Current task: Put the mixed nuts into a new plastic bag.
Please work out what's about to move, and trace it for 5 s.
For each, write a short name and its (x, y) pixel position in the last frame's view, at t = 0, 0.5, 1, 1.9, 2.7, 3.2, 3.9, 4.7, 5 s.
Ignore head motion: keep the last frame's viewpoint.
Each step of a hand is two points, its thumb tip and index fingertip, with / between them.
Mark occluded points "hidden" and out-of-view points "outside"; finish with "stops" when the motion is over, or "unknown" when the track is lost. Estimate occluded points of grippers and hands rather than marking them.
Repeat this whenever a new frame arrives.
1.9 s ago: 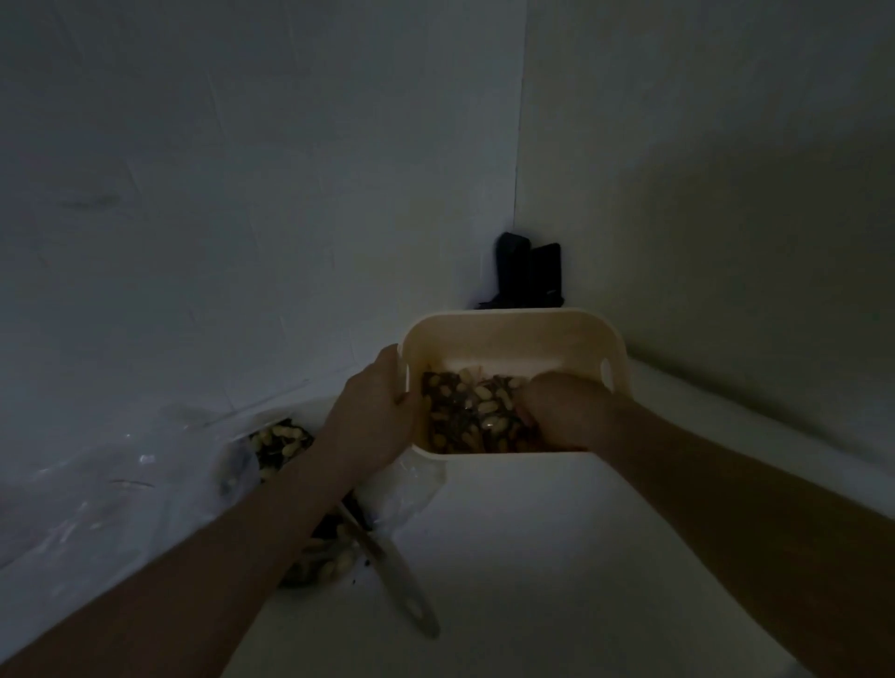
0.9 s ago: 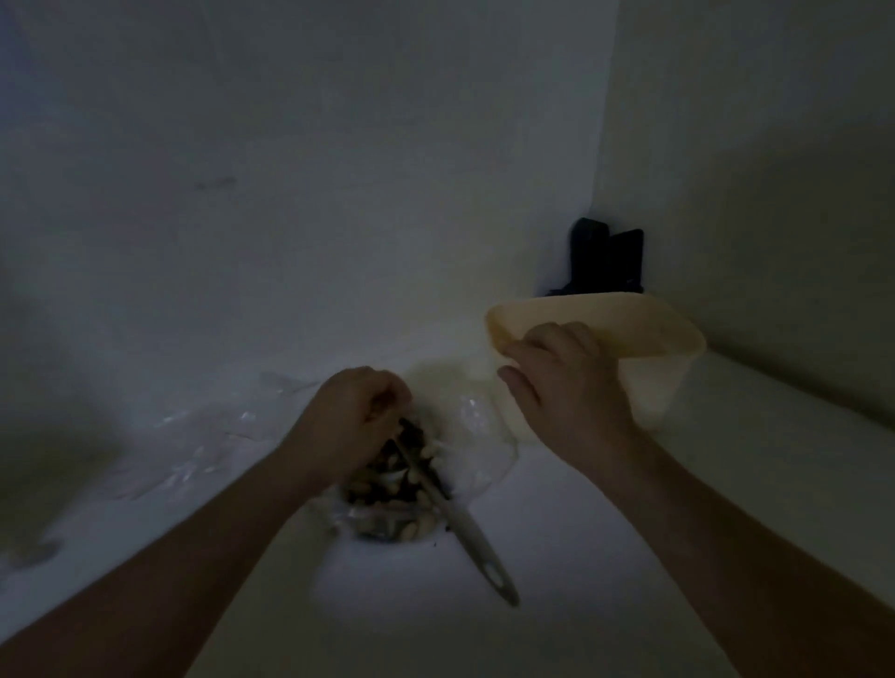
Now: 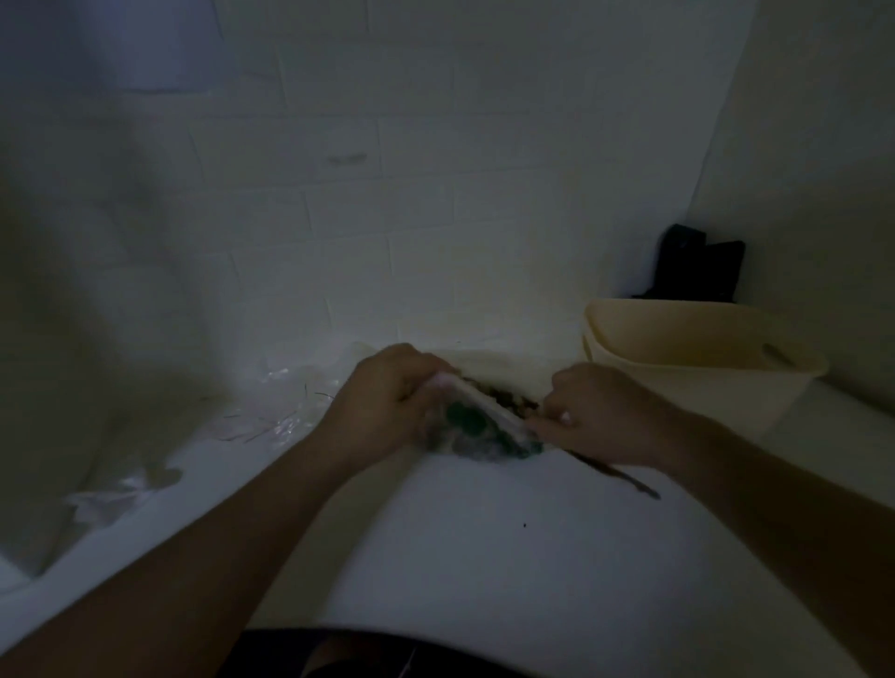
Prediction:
large clear bag of mixed nuts: (482, 422) (485, 446) (467, 431) (495, 454) stops
small clear zip bag with red line: (353, 378) (353, 378) (344, 374) (493, 387) (504, 398) (499, 405) (506, 418) (498, 419) (494, 408)
left hand: (442, 376)/(456, 381) (463, 473)/(457, 435) (334, 404)/(355, 376) (490, 370)/(495, 362) (487, 392)/(496, 364) (488, 374)/(494, 386) (494, 383)/(499, 399) (532, 453)/(524, 374) (523, 442)/(510, 364)
right hand: (531, 419)/(573, 439) (538, 453)/(548, 460) (484, 427)/(482, 394) (503, 386)/(517, 369) (524, 394)/(521, 398) (520, 396)/(523, 396) (530, 375)/(515, 370) (520, 390)/(521, 395) (524, 387)/(527, 392)

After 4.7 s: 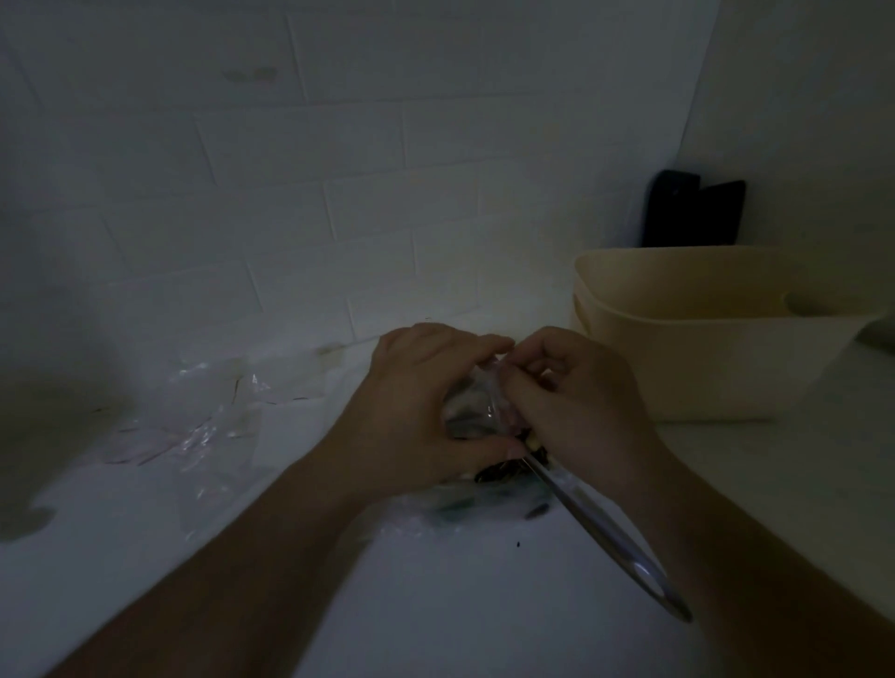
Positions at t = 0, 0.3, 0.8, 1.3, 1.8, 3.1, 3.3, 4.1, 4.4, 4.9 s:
long metal ladle: (573, 500) (573, 500) (573, 500) (560, 497) (620, 295) (630, 290) (652, 266) (595, 269) (580, 280) (574, 298)
small clear zip bag with red line: (478, 405) (471, 393) (448, 378) (442, 398) (419, 368) (439, 394) (457, 388) (466, 383) (464, 387) (467, 410)
left hand: (524, 447)/(507, 343) (510, 434)/(487, 333) (488, 400)/(467, 315) (472, 414)/(476, 385) (462, 370)/(448, 348) (481, 422)/(462, 367) (504, 417)/(481, 346) (520, 390)/(483, 367) (516, 401)/(486, 351) (494, 441)/(459, 403)
right hand: (502, 366)/(505, 371) (508, 361)/(512, 365) (510, 375)/(507, 391) (537, 468)/(510, 473) (589, 304)/(571, 340) (607, 284)/(581, 324) (630, 255)/(598, 295) (573, 275)/(559, 303) (556, 289)/(543, 312) (553, 302)/(537, 329)

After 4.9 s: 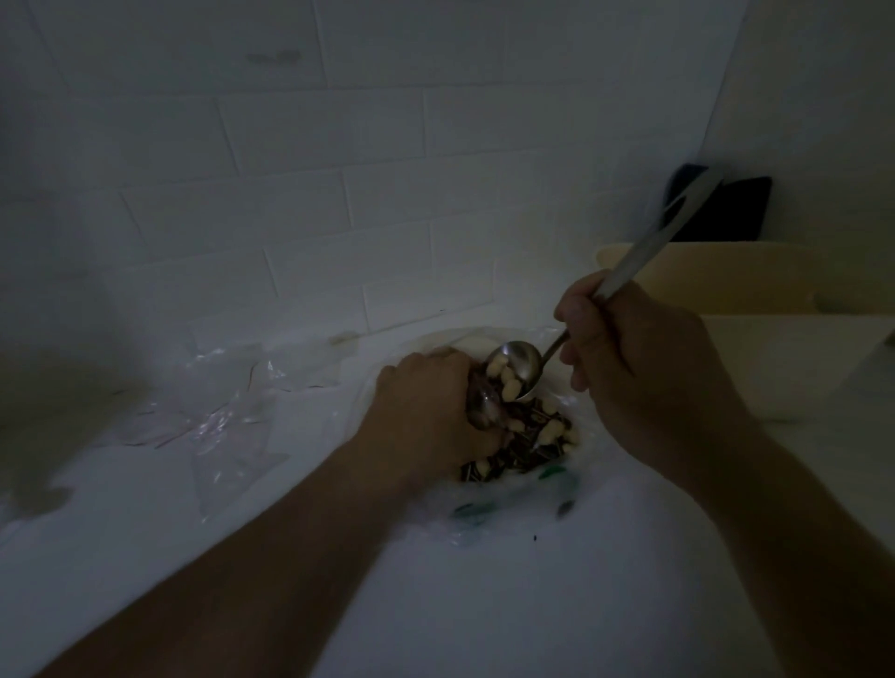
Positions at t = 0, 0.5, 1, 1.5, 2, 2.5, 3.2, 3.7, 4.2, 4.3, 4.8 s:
long metal ladle: (606, 288) (633, 286) (616, 316) (682, 268) (593, 309) (527, 341) (653, 280) (629, 290) (614, 307) (614, 305) (599, 328)
small clear zip bag with red line: (484, 403) (477, 371) (469, 364) (423, 395) (429, 403) (429, 403) (433, 390) (480, 372) (477, 365) stops
left hand: (511, 434)/(475, 395) (513, 387)/(493, 362) (504, 372)/(482, 348) (453, 318)/(441, 311) (471, 345)/(467, 331) (473, 338)/(465, 329) (465, 351)/(454, 308) (514, 385)/(484, 326) (511, 381)/(490, 337) (508, 380)/(488, 337) (509, 375)/(478, 332)
right hand: (580, 292)/(562, 321) (589, 292)/(563, 300) (579, 304)/(554, 303) (651, 267)/(620, 292) (581, 310)/(566, 342) (495, 352)/(492, 367) (625, 278)/(600, 317) (598, 288)/(574, 299) (577, 305)/(558, 308) (584, 306)/(564, 308) (565, 320)/(554, 317)

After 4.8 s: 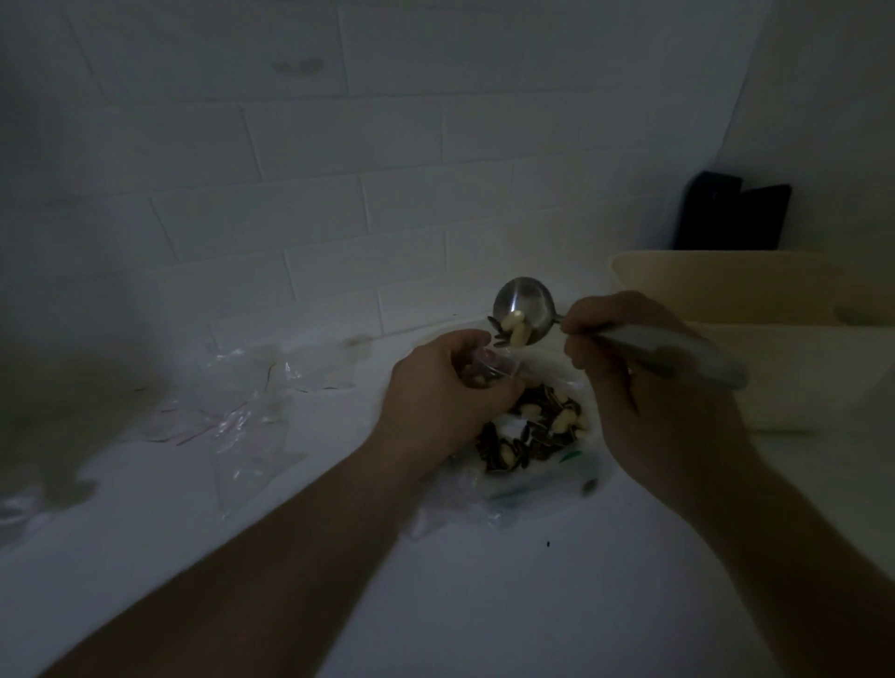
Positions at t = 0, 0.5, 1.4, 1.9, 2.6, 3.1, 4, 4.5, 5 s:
long metal ladle: (615, 335) (625, 336) (588, 464) hidden hidden hidden hidden hidden hidden
small clear zip bag with red line: (487, 370) (481, 368) (473, 387) (501, 405) (505, 414) (525, 419) (516, 393) stops
left hand: (522, 380)/(492, 336) (513, 376)/(493, 338) (513, 353)/(498, 321) (512, 373)/(518, 368) (505, 373)/(509, 380) (512, 384)/(537, 392) (495, 349)/(498, 362) (514, 394)/(519, 366) (493, 393)/(512, 367)
right hand: (582, 327)/(570, 324) (602, 322)/(576, 317) (547, 380)/(531, 370) (507, 371)/(502, 372) (512, 375)/(497, 377) (516, 368)/(535, 392) (530, 356)/(526, 353) (529, 353)/(522, 352) (523, 374)/(509, 368)

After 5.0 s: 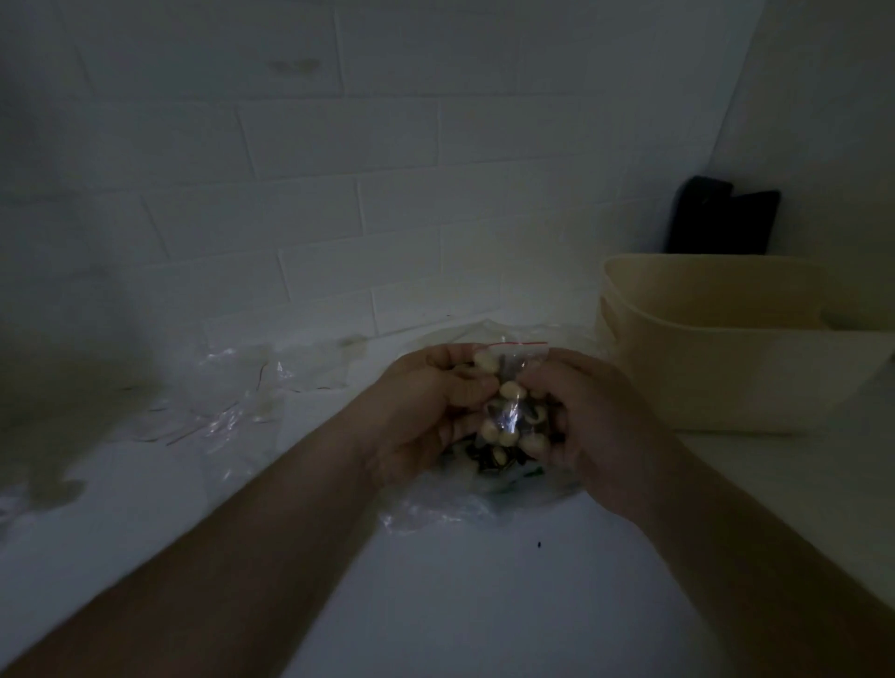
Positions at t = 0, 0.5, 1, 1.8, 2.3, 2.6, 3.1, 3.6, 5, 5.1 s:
small clear zip bag with red line: (512, 401) (505, 407) (513, 411) (507, 380) (509, 399) (519, 394) (521, 395) (504, 387) stops
left hand: (487, 394)/(506, 368) (496, 367)/(505, 375) (492, 358)/(504, 379) (528, 406)/(524, 365) (526, 399)/(542, 374) (529, 395)/(527, 369) (520, 379)/(524, 365) (487, 347)/(500, 352) (478, 338)/(492, 364) (480, 339)/(493, 363)
right hand: (517, 375)/(503, 370) (520, 362)/(502, 368) (519, 365)/(508, 376) (537, 344)/(529, 344) (526, 369)/(509, 362) (523, 360)/(510, 356) (528, 354)/(524, 348) (533, 349)/(524, 358) (527, 351)/(528, 362) (526, 352)/(529, 364)

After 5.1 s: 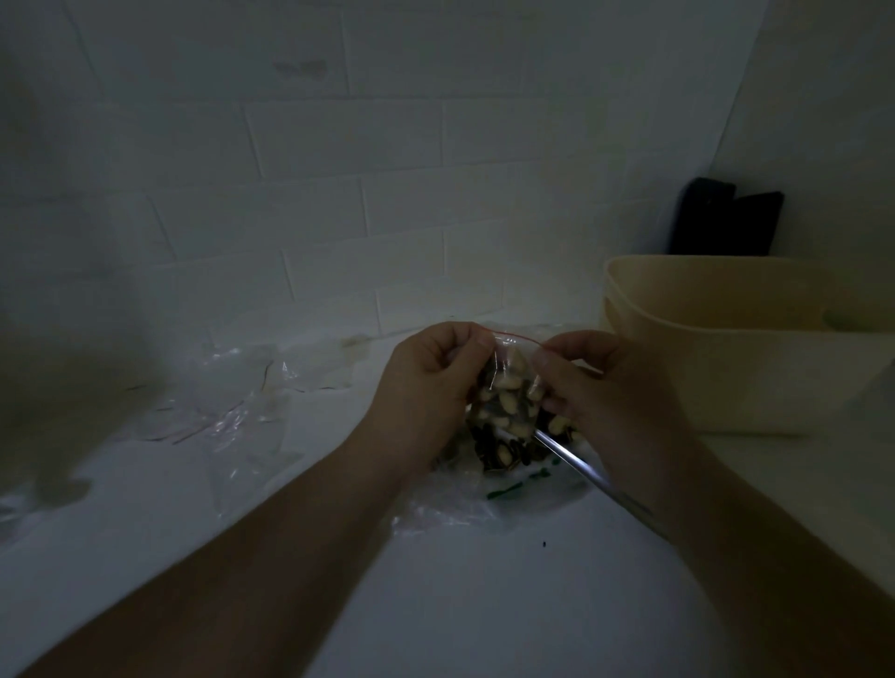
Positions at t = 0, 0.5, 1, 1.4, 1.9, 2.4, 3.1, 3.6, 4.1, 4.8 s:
left hand: (485, 339)/(498, 363) (499, 346)/(513, 356) (502, 353)/(514, 357) (495, 356)/(507, 362) (502, 361)/(512, 368) (505, 360)/(517, 368) (497, 352)/(508, 364) stops

